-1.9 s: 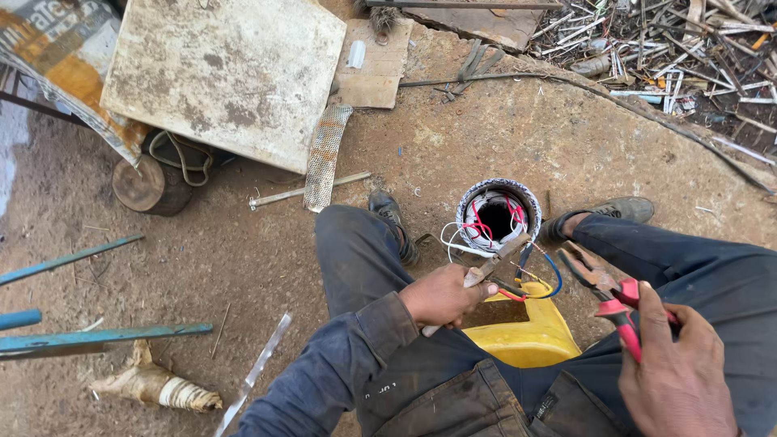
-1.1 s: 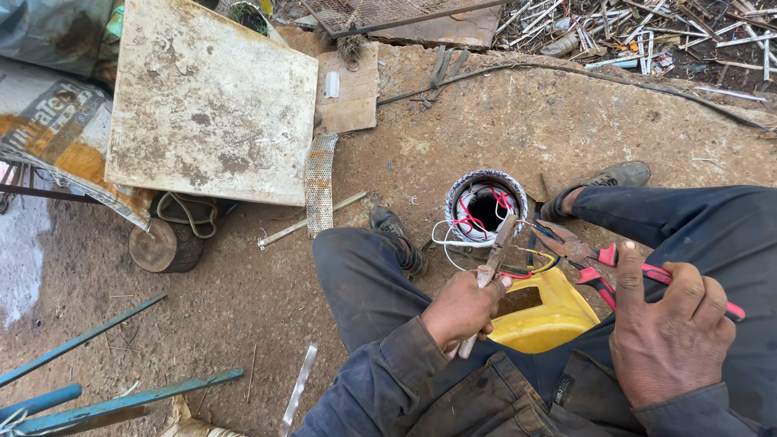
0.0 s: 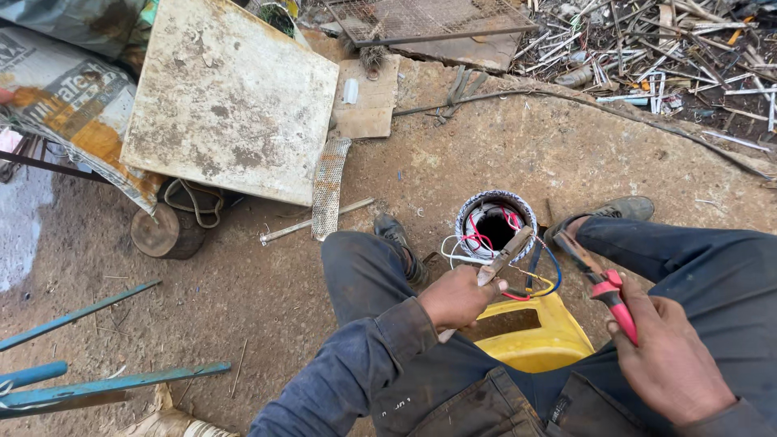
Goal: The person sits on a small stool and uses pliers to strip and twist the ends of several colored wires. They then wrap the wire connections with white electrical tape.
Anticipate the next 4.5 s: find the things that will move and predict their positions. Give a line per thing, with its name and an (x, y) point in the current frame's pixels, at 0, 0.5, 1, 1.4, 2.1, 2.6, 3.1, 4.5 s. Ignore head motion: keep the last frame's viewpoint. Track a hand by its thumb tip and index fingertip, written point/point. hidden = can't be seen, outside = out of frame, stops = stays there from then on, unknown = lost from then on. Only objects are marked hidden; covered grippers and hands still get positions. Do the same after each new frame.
red-handled pliers: (602, 282) (593, 287) (593, 286) (596, 313) (585, 293) (582, 302) (577, 293) (563, 327)
left hand: (508, 292)/(491, 301) (512, 285)/(499, 302) (510, 286)/(493, 307) (492, 282)/(475, 285) (491, 281)/(474, 289) (490, 284)/(472, 293) (488, 287)/(471, 291) (494, 270)/(494, 264)
right hand: (616, 329)/(627, 279) (625, 333)/(624, 277) (622, 328)/(628, 284) (605, 351)/(603, 344) (608, 341)/(613, 282) (600, 350)/(605, 321) (588, 337)/(590, 296) (588, 333)/(547, 333)

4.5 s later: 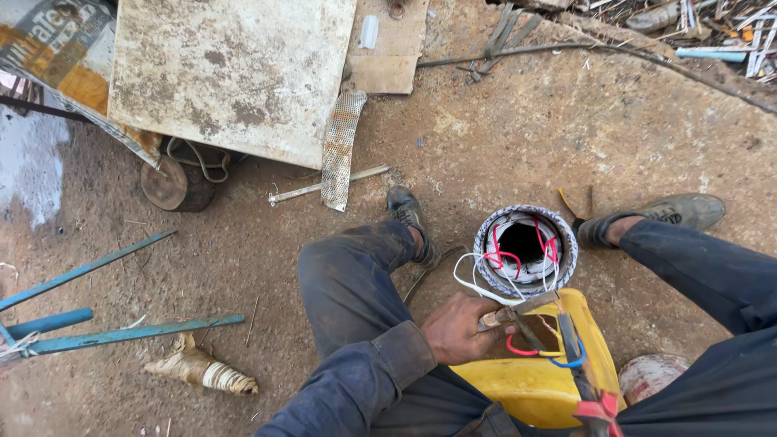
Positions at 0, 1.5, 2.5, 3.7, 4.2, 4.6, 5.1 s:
red-handled pliers: (590, 396) (598, 386) (611, 382) (639, 379) (641, 385) (630, 379) (640, 370)
pale pink-handled pliers: (501, 317) (498, 333) (495, 344) (497, 335) (498, 337) (500, 334) (503, 323)
bunch of colored wires: (546, 341) (544, 355) (550, 359) (553, 361) (545, 365) (548, 363) (552, 354)
left hand: (513, 331)/(514, 316) (503, 349)/(476, 344) (501, 367)/(481, 358) (500, 360)/(481, 352) (501, 362)/(481, 356) (501, 355)/(484, 349) (506, 346)/(491, 335)
right hand: (621, 414)/(568, 397) outside/(582, 411) outside/(607, 389) (631, 432)/(622, 385) (670, 436)/(678, 371) (638, 430)/(655, 383) (626, 420)/(629, 377)

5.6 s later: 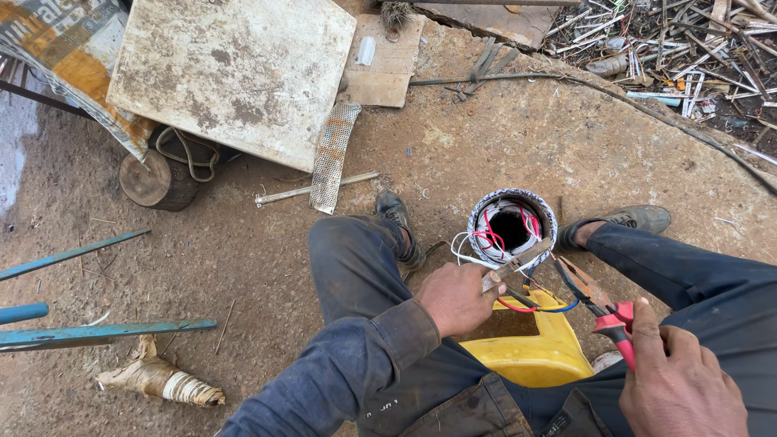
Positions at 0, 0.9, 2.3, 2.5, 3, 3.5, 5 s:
red-handled pliers: (609, 316) (607, 311) (581, 325) (591, 328) (633, 348) hidden (580, 248)
pale pink-handled pliers: (500, 273) (495, 282) (496, 276) (498, 282) (498, 286) (372, 328) (433, 222)
bunch of colored wires: (539, 296) (544, 297) (538, 298) (545, 303) (553, 309) (560, 282) (560, 282)
left hand: (503, 289)/(492, 284) (506, 294)/(480, 298) (503, 296)/(486, 292) (512, 302)/(503, 284) (493, 310)/(466, 304) (373, 354)/(399, 301) (454, 308)/(438, 301)
right hand: (632, 361)/(645, 303) (651, 351)/(658, 306) (584, 364)/(566, 336) (593, 366)/(577, 343) (629, 401)/(615, 363) (618, 414)/(614, 396) (583, 239)/(608, 251)

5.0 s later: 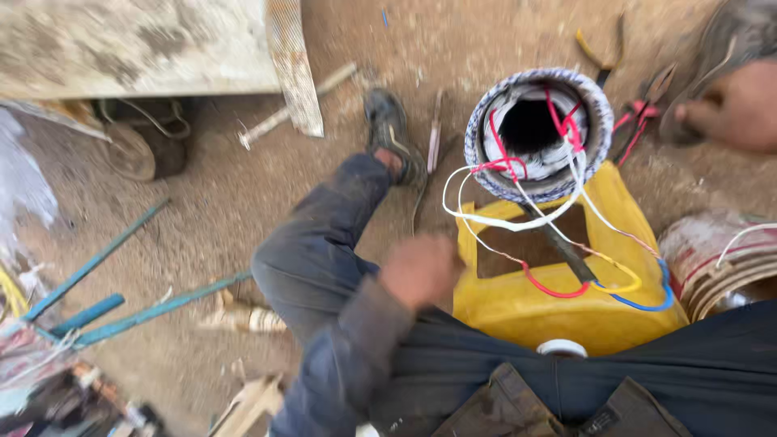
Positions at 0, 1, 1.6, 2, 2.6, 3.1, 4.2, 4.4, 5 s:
white electrical tape roll: (562, 348) (548, 318) (556, 312) (568, 302) (557, 318) (564, 334) (605, 306) (580, 340) (573, 372)
left hand: (466, 262)/(447, 255) (533, 328)/(540, 284) (573, 354)/(557, 316) (570, 333)/(570, 310) (566, 350)/(556, 334) (549, 333)/(562, 319) (454, 286)/(448, 252) (561, 363)/(555, 323) (564, 375)/(556, 350)
right hand: (646, 116)/(688, 121) (563, 294)/(555, 285) (580, 268)/(557, 236) (553, 283)/(538, 239) (549, 291)/(536, 261) (554, 283)/(539, 275) (604, 290)/(603, 275) (577, 297)/(560, 267) (600, 323)/(558, 273)

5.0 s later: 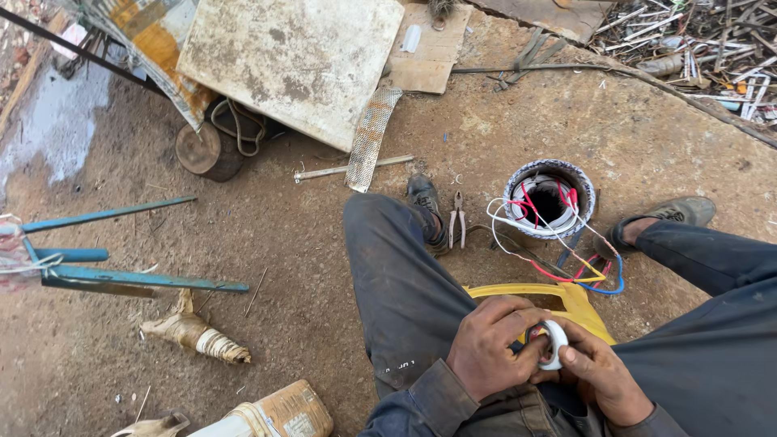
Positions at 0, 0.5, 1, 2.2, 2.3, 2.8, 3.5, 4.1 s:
white electrical tape roll: (550, 345) (537, 350) (522, 331) (535, 321) (537, 314) (492, 332) (562, 303) (548, 318)
left hand: (544, 340)/(543, 313) (528, 322)/(520, 321) (486, 287)/(488, 290) (498, 293)/(504, 295) (482, 288)/(490, 290) (472, 278)/(474, 279) (529, 324)/(529, 325) (558, 348)/(552, 293)
right hand: (568, 345)/(540, 316) (545, 376)/(535, 324) (538, 335)/(523, 325) (554, 334)/(542, 321) (553, 329)/(540, 312) (527, 346)/(520, 343) (592, 314)/(563, 305) (575, 313)/(550, 321)

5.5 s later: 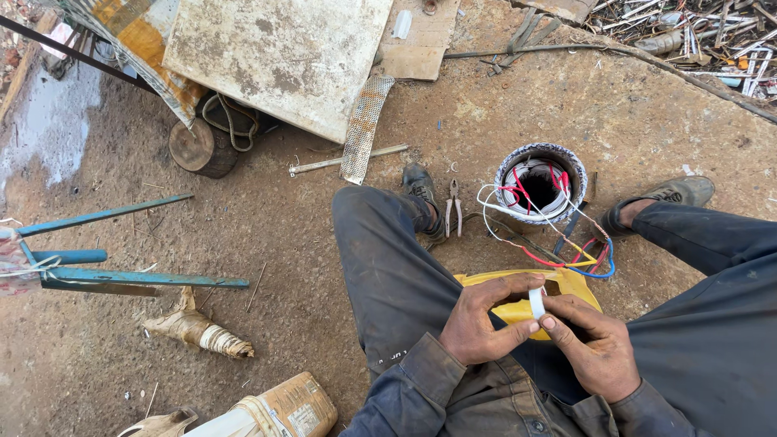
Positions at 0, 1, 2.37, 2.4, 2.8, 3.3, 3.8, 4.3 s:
white electrical tape roll: (538, 303) (532, 318) (532, 316) (531, 317) (533, 317) (535, 310) (531, 316) (533, 337)
left hand: (533, 326)/(537, 284) (516, 325)/(526, 305) (516, 320)/(520, 303) (516, 320)/(520, 302) (518, 322)/(522, 300) (516, 319)/(517, 306) (516, 318)/(507, 311) (508, 330)/(525, 311)
right hand: (548, 324)/(541, 303) (529, 344)/(526, 318) (526, 343)/(523, 319) (526, 342)/(523, 318) (528, 344)/(525, 320) (527, 336)/(529, 310) (528, 344)/(524, 314) (550, 332)/(535, 325)

